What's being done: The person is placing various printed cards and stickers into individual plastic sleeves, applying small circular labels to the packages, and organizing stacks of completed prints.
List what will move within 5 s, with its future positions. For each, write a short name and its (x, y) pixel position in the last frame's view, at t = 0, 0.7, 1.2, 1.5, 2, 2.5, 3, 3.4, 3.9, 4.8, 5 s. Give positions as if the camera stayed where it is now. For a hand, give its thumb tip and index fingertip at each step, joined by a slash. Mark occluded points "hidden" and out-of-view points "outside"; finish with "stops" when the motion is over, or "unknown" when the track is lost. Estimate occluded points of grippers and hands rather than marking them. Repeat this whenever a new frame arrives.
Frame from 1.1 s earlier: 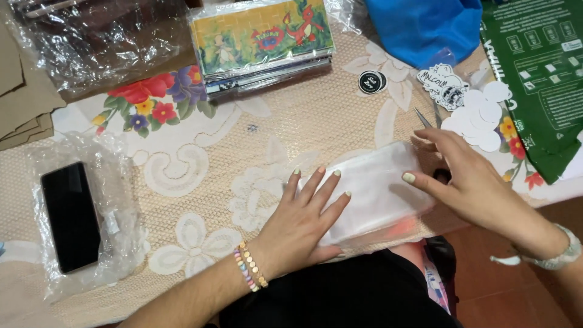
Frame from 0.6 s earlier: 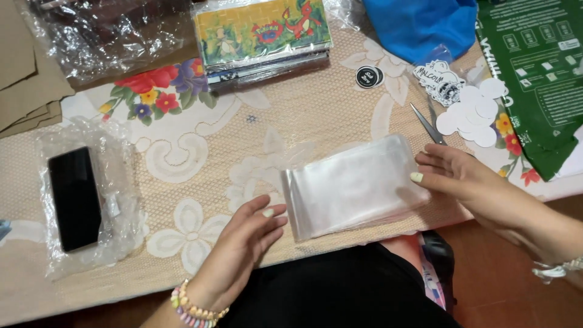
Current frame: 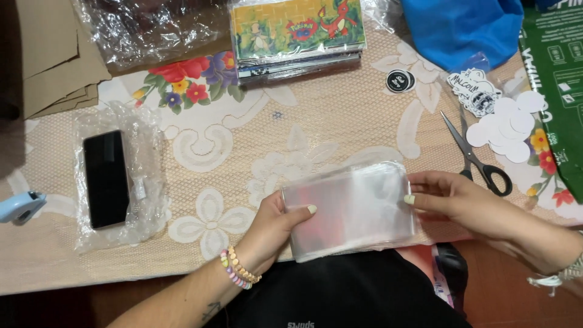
stack of clear plastic sleeves: (348, 210) (349, 219) (309, 188) (310, 193) (300, 148) (309, 154) (316, 134) (305, 134) (306, 135) (309, 135) (315, 116)
black smartphone: (106, 179) (106, 179) (106, 179) (106, 179) (106, 179) (106, 179) (98, 167) (41, 163) (24, 154) outside outside
crinkled clear plastic bag with small label: (126, 177) (126, 177) (126, 177) (126, 177) (126, 177) (126, 177) (126, 177) (126, 177) (126, 177) (158, 157) (177, 165)
left hand: (314, 209)/(316, 195) (326, 232)/(323, 228) (267, 200)/(277, 184) (272, 200)/(280, 178) (261, 165)/(264, 156) (165, 158)/(159, 144) (129, 177)/(65, 161) (68, 172)/(8, 155) (61, 162)/(5, 156) (52, 141)/(55, 121) (65, 125)/(64, 103)
right hand: (409, 201)/(395, 184) (385, 215)/(381, 205) (348, 195)/(370, 160) (338, 201)/(334, 169) (328, 153)/(320, 136) (332, 146)/(326, 138) (340, 128)/(341, 138) (330, 132)/(329, 142) (331, 133)/(325, 137) (335, 133)/(334, 143) (341, 123)/(330, 112)

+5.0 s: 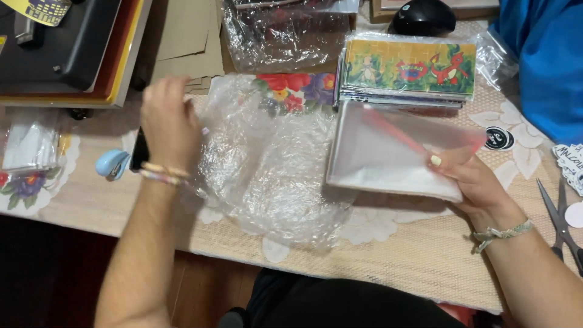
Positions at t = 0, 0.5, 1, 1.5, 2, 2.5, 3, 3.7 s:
stack of clear plastic sleeves: (403, 151) (415, 128) (420, 123) (414, 149) (391, 228) (356, 238) (355, 247) (353, 258)
crinkled clear plastic bag with small label: (269, 164) (271, 159) (274, 156) (270, 154) (262, 154) (284, 150) (297, 177) (303, 197)
left hand: (197, 110)/(202, 92) (362, 213)/(350, 200) (332, 214)/(351, 200) (341, 210)/(340, 191) (315, 194)/(327, 184) (303, 186)/(313, 194) (314, 199)/(304, 207) (327, 236)/(303, 224)
right hand: (431, 164)/(417, 150) (444, 153)/(438, 154) (445, 147)/(437, 146) (444, 164)/(438, 166) (424, 206)/(407, 202) (370, 220)/(344, 202) (390, 227)/(366, 237) (415, 246)/(383, 253)

